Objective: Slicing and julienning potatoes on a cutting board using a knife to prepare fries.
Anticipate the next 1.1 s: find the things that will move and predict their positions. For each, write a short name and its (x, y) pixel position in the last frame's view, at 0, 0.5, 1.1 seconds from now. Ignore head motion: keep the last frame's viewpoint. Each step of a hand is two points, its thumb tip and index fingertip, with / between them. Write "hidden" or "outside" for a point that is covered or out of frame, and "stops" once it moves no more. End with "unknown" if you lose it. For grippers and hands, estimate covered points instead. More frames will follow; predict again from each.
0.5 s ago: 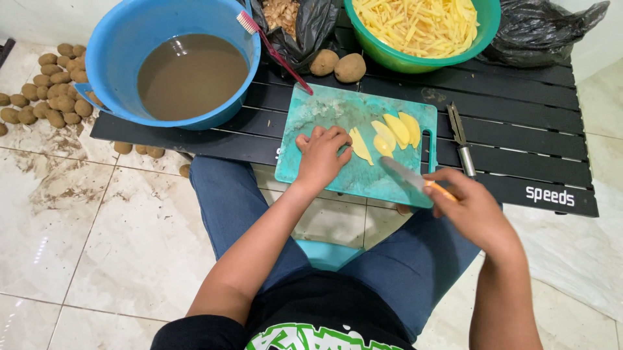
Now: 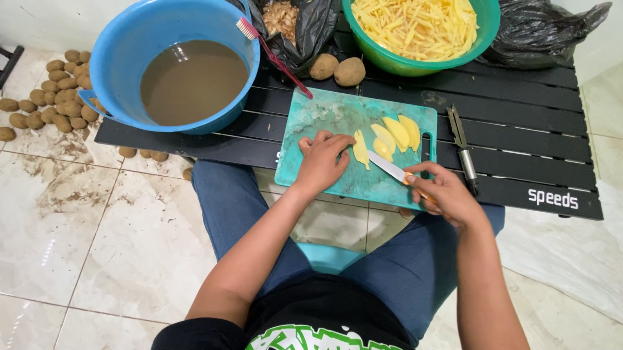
knife with orange handle: (402, 176) (389, 170) (390, 170)
left hand: (344, 155)/(353, 147) (339, 145)/(347, 131) (342, 148)/(343, 137)
right hand: (409, 178)/(405, 170) (392, 172)/(390, 162) (394, 173)/(391, 164)

